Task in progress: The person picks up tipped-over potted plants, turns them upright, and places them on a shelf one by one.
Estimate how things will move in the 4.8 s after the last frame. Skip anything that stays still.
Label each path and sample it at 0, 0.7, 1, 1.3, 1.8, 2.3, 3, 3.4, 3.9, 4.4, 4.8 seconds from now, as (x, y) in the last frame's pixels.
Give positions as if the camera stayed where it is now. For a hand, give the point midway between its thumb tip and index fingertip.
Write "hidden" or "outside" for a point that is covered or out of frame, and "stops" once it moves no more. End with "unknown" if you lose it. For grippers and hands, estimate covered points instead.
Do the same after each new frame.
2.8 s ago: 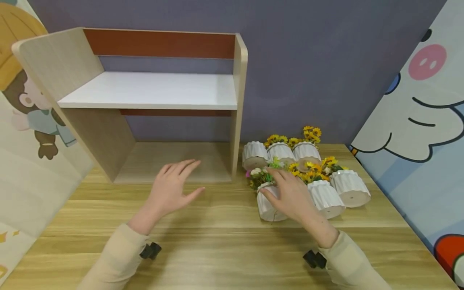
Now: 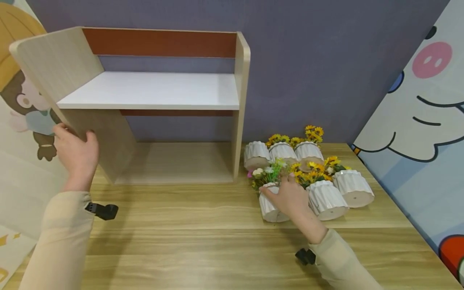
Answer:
white pot with mixed flowers: (270, 197) (271, 198) (271, 198) (271, 199) (270, 200) (268, 195) (267, 194) (269, 193) (271, 188) stops
right hand: (275, 181) (277, 183) (279, 183) (277, 187) (275, 194) (273, 191) (274, 194) (277, 195) (282, 190) (281, 190) (278, 189)

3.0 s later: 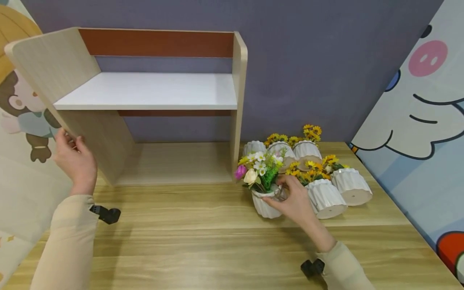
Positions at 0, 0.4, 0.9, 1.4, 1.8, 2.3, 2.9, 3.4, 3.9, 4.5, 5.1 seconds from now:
white pot with mixed flowers: (265, 193) (268, 193) (269, 188) (269, 188) (268, 187) (268, 188) (266, 187) (265, 187) (264, 187) (252, 187) (232, 183)
right hand: (272, 193) (276, 194) (281, 189) (279, 189) (276, 188) (276, 188) (271, 188) (272, 185) (270, 186) (259, 183) (237, 178)

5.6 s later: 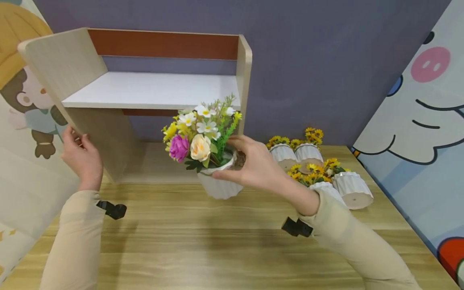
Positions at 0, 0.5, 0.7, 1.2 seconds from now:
white pot with mixed flowers: (218, 167) (200, 138) (194, 124) (185, 96)
right hand: (221, 159) (203, 129) (197, 117) (188, 84)

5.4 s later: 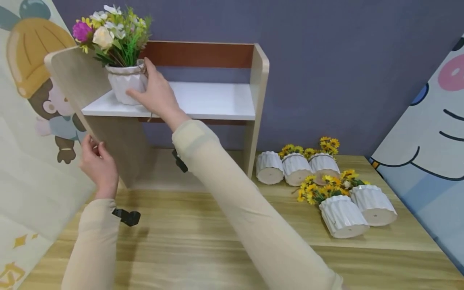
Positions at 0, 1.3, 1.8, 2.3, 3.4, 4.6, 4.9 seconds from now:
right hand: (134, 71) (151, 91) (162, 104) (175, 118) (222, 153) (288, 167) (303, 171)

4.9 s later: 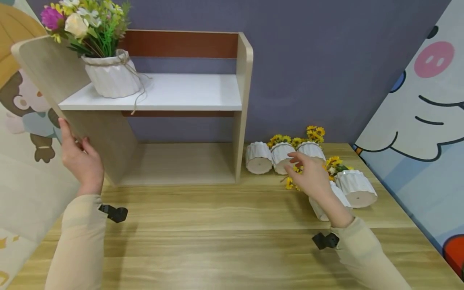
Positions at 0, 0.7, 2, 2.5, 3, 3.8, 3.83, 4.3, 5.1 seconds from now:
white pot with yellow sunflowers: (326, 198) (326, 198) (322, 196) (321, 196) (319, 194) (311, 192) (310, 191) (306, 187) (312, 186)
right hand: (289, 160) (312, 169) (324, 188) (323, 190) (324, 189) (318, 190) (318, 190) (313, 189) (322, 192)

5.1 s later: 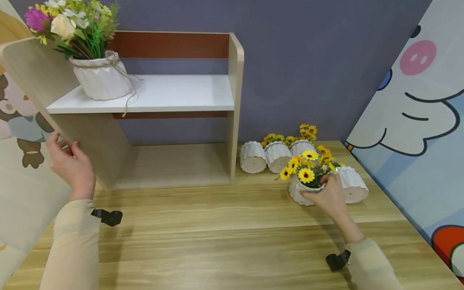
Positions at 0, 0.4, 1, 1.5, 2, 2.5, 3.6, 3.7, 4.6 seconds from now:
white pot with yellow sunflowers: (305, 183) (305, 183) (304, 182) (302, 184) (298, 180) (287, 174) (246, 152) (241, 149) (197, 113)
right hand: (316, 189) (314, 182) (313, 180) (310, 178) (305, 173) (293, 167) (247, 145) (242, 142) (197, 101)

